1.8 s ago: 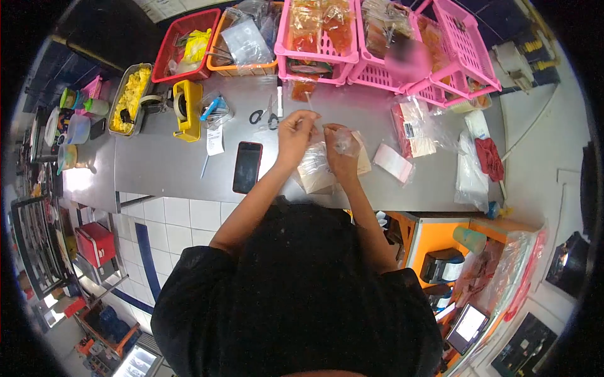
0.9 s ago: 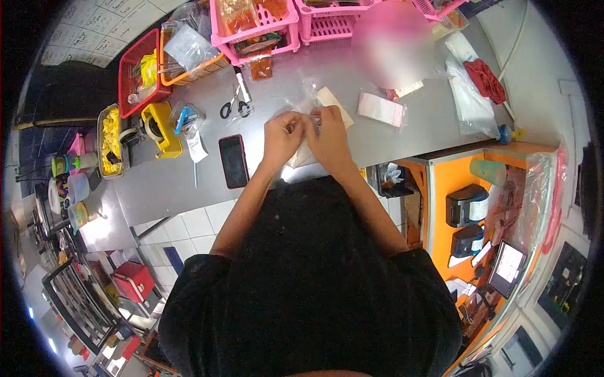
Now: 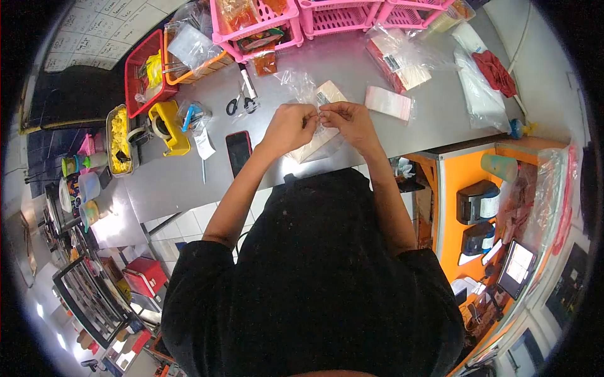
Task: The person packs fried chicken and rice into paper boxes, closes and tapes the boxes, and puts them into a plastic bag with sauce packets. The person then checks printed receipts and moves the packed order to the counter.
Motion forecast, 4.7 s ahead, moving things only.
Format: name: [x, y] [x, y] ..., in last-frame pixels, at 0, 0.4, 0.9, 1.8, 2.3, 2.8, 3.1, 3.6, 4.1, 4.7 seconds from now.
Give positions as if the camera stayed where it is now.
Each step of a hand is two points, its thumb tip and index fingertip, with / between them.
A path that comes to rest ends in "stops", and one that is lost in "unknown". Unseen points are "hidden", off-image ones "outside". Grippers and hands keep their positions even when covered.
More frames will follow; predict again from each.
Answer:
red and cream food box in clear plastic bag: [314, 121] [314, 122] [315, 119] [324, 123] [314, 117] [321, 119] [323, 120] [501, 163] [551, 300] [565, 283]
left hand: [313, 119]/[313, 118] [313, 120]/[311, 121] [316, 123]/[314, 120] [293, 109]/[295, 102] [309, 117]/[286, 97] [319, 111]/[290, 104] [308, 104]/[292, 103] [507, 169]/[512, 147] unknown
right hand: [327, 113]/[322, 110] [326, 113]/[321, 110] [324, 118]/[323, 117] [367, 150]/[372, 140] [502, 248]/[509, 252] [505, 248]/[510, 252] [495, 250]/[500, 252] [506, 261]/[512, 258] [547, 314]/[550, 292] unknown

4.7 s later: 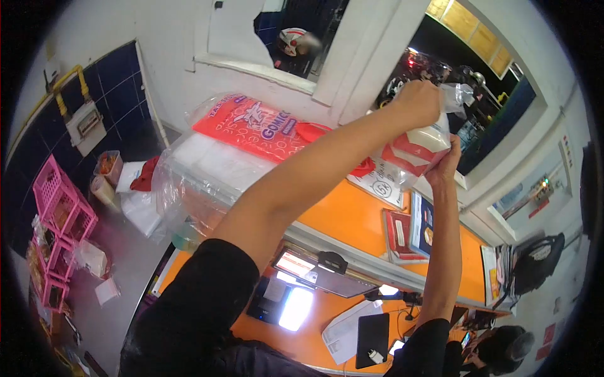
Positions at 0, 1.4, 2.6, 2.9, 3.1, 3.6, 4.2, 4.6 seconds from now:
short receipt with bold black header: hidden [271, 285] [273, 325] [227, 275] [232, 256] [198, 280] [226, 323] [179, 353]
long white printed receipt: [215, 274] [215, 274] [215, 274] [215, 274] [215, 274] [190, 290] [210, 320] [171, 359]
left hand: [433, 109]/[432, 102] [300, 233]/[308, 213] [249, 330]/[262, 313] [221, 329]/[225, 315] [202, 324]/[203, 309] [201, 322]/[201, 304] [208, 322]/[205, 302] [155, 349]/[164, 340]
right hand: [449, 134]/[429, 124] [307, 329]/[302, 311] [288, 332]/[288, 326] [231, 278]/[233, 278] [228, 260]/[230, 261] [194, 289]/[195, 285] [241, 334]/[235, 332] [175, 358]/[176, 356]

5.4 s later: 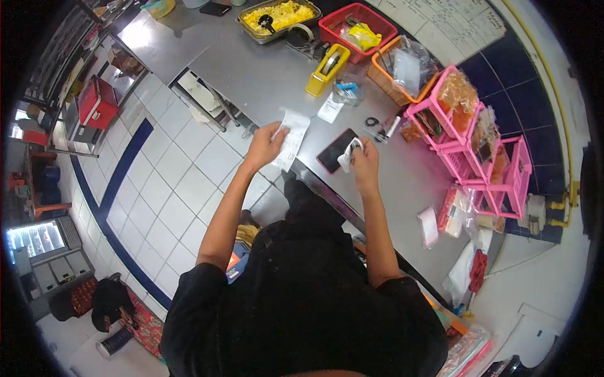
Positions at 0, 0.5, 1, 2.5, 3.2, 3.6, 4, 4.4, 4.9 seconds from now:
short receipt with bold black header: [350, 154] [292, 104] [275, 111] [287, 98] [281, 95] [297, 106] [305, 103] [303, 102] [304, 97]
long white printed receipt: [291, 139] [276, 109] [271, 113] [272, 112] [264, 101] [279, 98] stops
left hand: [287, 131]/[289, 129] [270, 105]/[272, 105] [268, 101]/[273, 105] [277, 101]/[276, 101] [267, 91]/[264, 97] [274, 98]/[270, 91] [288, 110]/[302, 96] [290, 109]/[302, 96] [292, 105]/[303, 90]
right hand: [353, 148]/[352, 144] [301, 90]/[302, 90] [293, 94]/[298, 94] [285, 91]/[295, 96] [289, 90]/[295, 95] [303, 100]/[308, 105] [306, 102]/[315, 105] [311, 73]/[328, 80] [314, 67]/[328, 70]

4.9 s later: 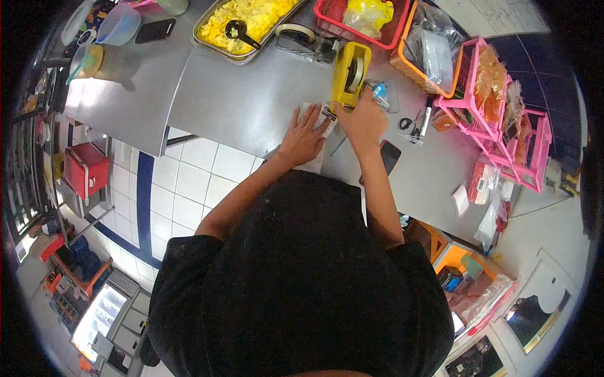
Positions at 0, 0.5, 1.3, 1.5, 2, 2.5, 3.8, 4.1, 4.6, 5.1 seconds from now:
short receipt with bold black header: [326, 115] [324, 119] [321, 130] [321, 130] [321, 130] hidden hidden hidden hidden hidden
long white printed receipt: [311, 141] [310, 141] [288, 114] [292, 113] [292, 115] [277, 118] hidden hidden hidden hidden
black tape dispenser: [305, 42] [305, 42] [302, 43] [302, 48] [298, 51] [287, 62] hidden hidden hidden hidden
thin rubber band: hidden hidden hidden hidden hidden hidden hidden [88, 233] [72, 230] [75, 243]
left hand: [321, 139]/[328, 117] [306, 125]/[298, 115] [287, 95]/[280, 93] [291, 94]/[283, 93] [288, 91]/[280, 89] [275, 119]/[257, 106] [99, 239]/[100, 228] [88, 230]/[90, 235] [72, 231]/[71, 228] [74, 244]/[74, 241]
right hand: [340, 99]/[358, 97] [323, 138]/[325, 133] [321, 60]/[325, 47] [299, 71]/[315, 54] [284, 75]/[308, 64] [286, 120]/[302, 122] [107, 205]/[113, 201] [105, 187]/[103, 186] [79, 208]/[79, 206] [82, 210]/[83, 208]

